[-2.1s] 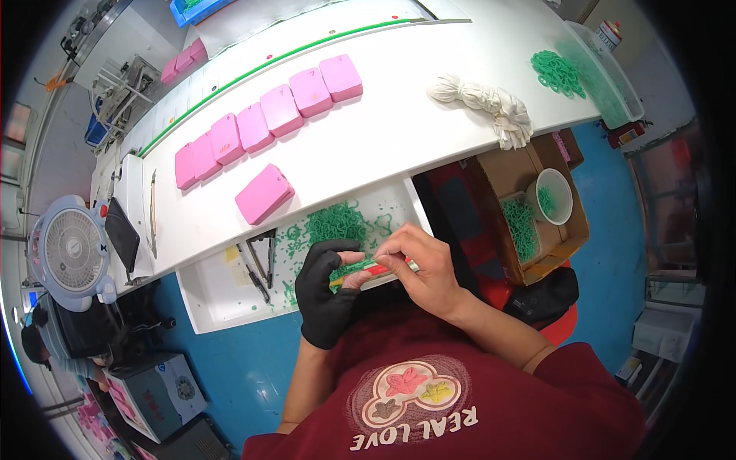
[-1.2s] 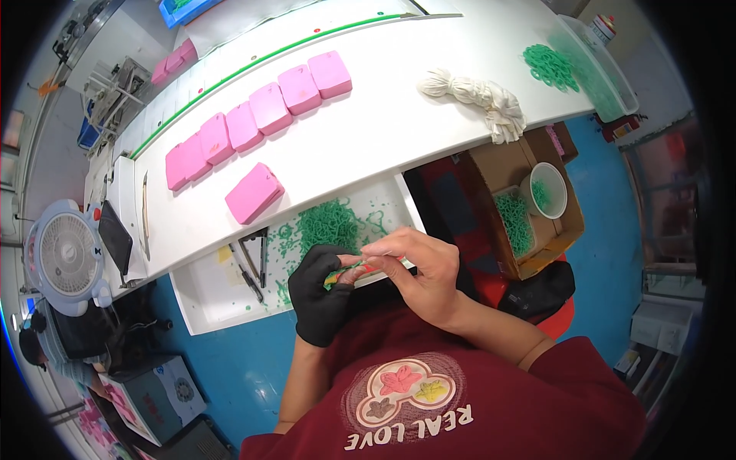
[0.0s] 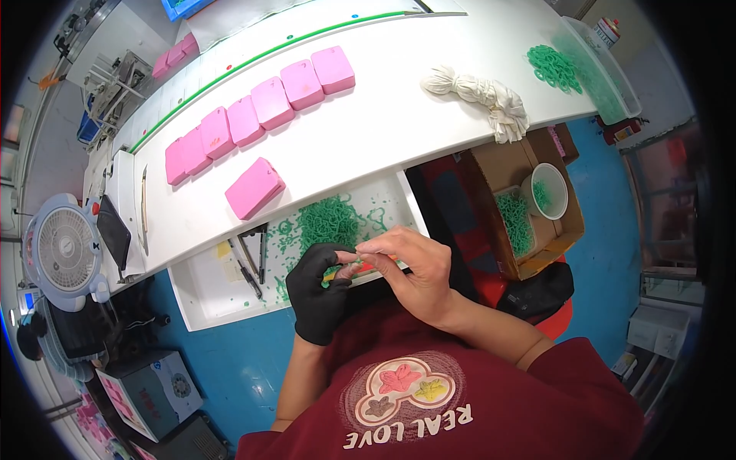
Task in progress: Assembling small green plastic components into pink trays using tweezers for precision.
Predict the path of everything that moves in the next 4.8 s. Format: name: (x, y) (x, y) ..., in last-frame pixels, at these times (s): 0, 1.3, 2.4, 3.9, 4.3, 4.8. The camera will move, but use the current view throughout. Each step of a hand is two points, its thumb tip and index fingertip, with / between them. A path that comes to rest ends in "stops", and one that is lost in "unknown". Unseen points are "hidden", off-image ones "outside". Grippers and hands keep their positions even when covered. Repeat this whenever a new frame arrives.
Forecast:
thin pointed pick tool: (370, 255) hidden hidden (370, 255) (388, 246) hidden
left hand: (355, 265)/(349, 257) (361, 268)/(333, 237) (351, 261)/(345, 253) (351, 264)/(348, 256) (349, 266)/(346, 260) (344, 250)/(344, 238)

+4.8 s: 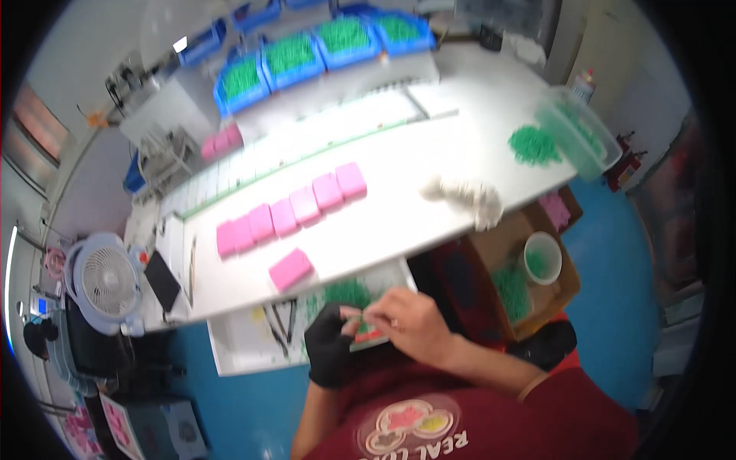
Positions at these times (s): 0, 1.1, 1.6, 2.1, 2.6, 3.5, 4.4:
green branched plastic piece: (358, 319) (359, 178) (359, 230) (358, 232) (360, 234) (409, 146) (311, 96)
thin pointed pick tool: hidden (387, 203) hidden hidden hidden (433, 166) hidden
left hand: (357, 319)/(357, 310) (357, 236)/(333, 209) (361, 243)/(355, 229) (359, 246)/(353, 233) (358, 246)/(351, 235) (353, 264)/(342, 267) (365, 280)/(350, 285)
right hand: (372, 312)/(372, 307) (374, 174)/(374, 179) (374, 226)/(378, 225) (374, 233)/(377, 229) (377, 232)/(380, 229) (424, 147)/(428, 150) (326, 91)/(330, 90)

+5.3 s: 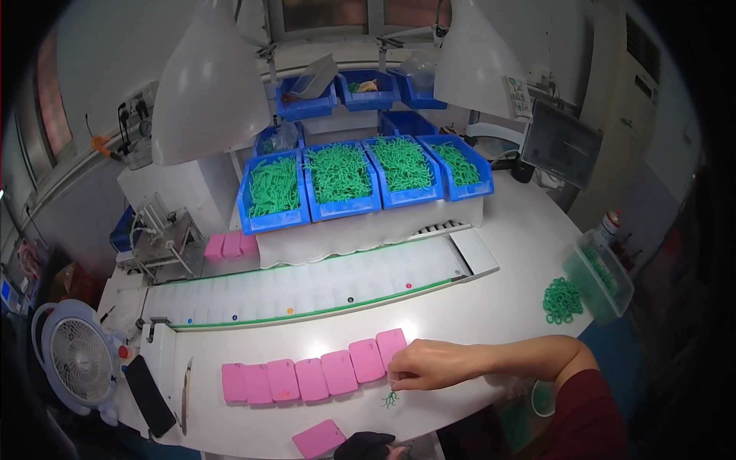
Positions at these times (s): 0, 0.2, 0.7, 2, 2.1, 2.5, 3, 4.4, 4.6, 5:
left hand: (402, 447)/(385, 453) (402, 447)/(384, 454) (402, 446)/(388, 448) (406, 444)/(382, 427) (409, 448)/(396, 437) (406, 451)/(401, 447) stops
right hand: (393, 387)/(401, 381) (396, 319)/(400, 315) (340, 160)/(333, 155) (413, 437)/(405, 429) (414, 445)/(407, 436) (417, 447)/(415, 439) (419, 445)/(419, 440) (418, 442)/(417, 439) stops

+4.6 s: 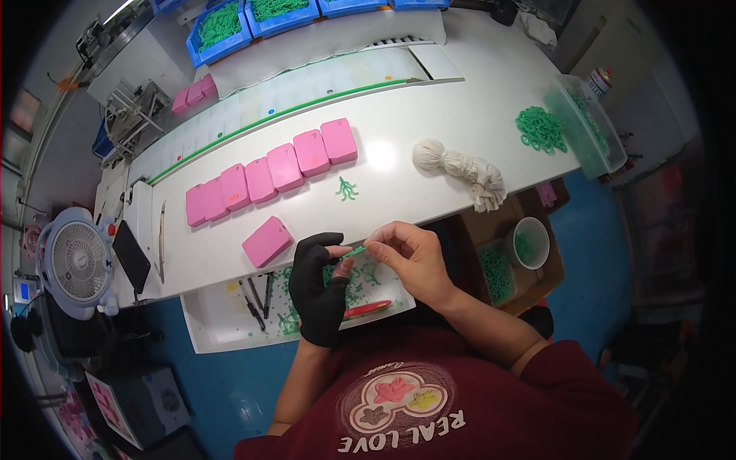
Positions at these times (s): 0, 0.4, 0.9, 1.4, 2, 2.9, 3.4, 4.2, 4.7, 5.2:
green branched plastic piece: (355, 251) (355, 252) (354, 254) (355, 257) (358, 263) (357, 269) stops
thin pointed pick tool: hidden hidden (398, 231) (392, 235) (374, 255) (370, 258) (368, 261) (363, 265) (371, 259) (382, 228)
left hand: (351, 260)/(345, 251) (352, 262)/(346, 252) (350, 263)/(345, 256) (353, 268)/(347, 258) (356, 272)/(349, 262) (357, 272)/(348, 266) (360, 277)/(349, 269) (361, 277)/(351, 269) (362, 278)/(352, 267) (356, 275)/(348, 266)
right hand: (370, 248)/(367, 244) (368, 250)/(366, 246) (380, 246)/(379, 211) (389, 239)/(377, 226) (371, 257)/(366, 246) (375, 267)/(354, 257) (371, 262)/(363, 249) (363, 268)/(356, 258) (370, 262)/(363, 254) (375, 268)/(371, 259)

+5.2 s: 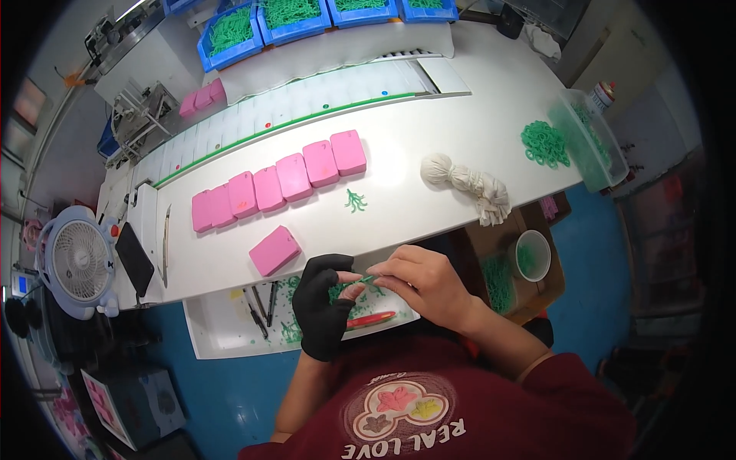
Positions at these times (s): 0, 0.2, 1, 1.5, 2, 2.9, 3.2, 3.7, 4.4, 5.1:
green branched plastic piece: (367, 279) (365, 275) (372, 200) stops
green branched plastic piece: hidden hidden hidden hidden (262, 17) (369, 281) stops
thin pointed pick tool: (391, 240) (394, 231) (405, 196) (408, 201) (412, 203) (388, 280) (389, 280) hidden hidden (387, 285)
left hand: (363, 285)/(355, 277) (366, 283)/(355, 273) (259, 92)/(254, 78) (270, 32)/(269, 21) (264, 22)/(260, 20) (372, 289)/(365, 275) stops
right hand: (383, 279)/(379, 271) (378, 276)/(376, 269) (403, 199)/(402, 195) (405, 204)/(406, 198) (407, 203)/(408, 198) (386, 282)/(387, 275) (387, 282)/(389, 275) (387, 279)/(385, 273) (389, 277)/(385, 270) (385, 285)/(380, 276)

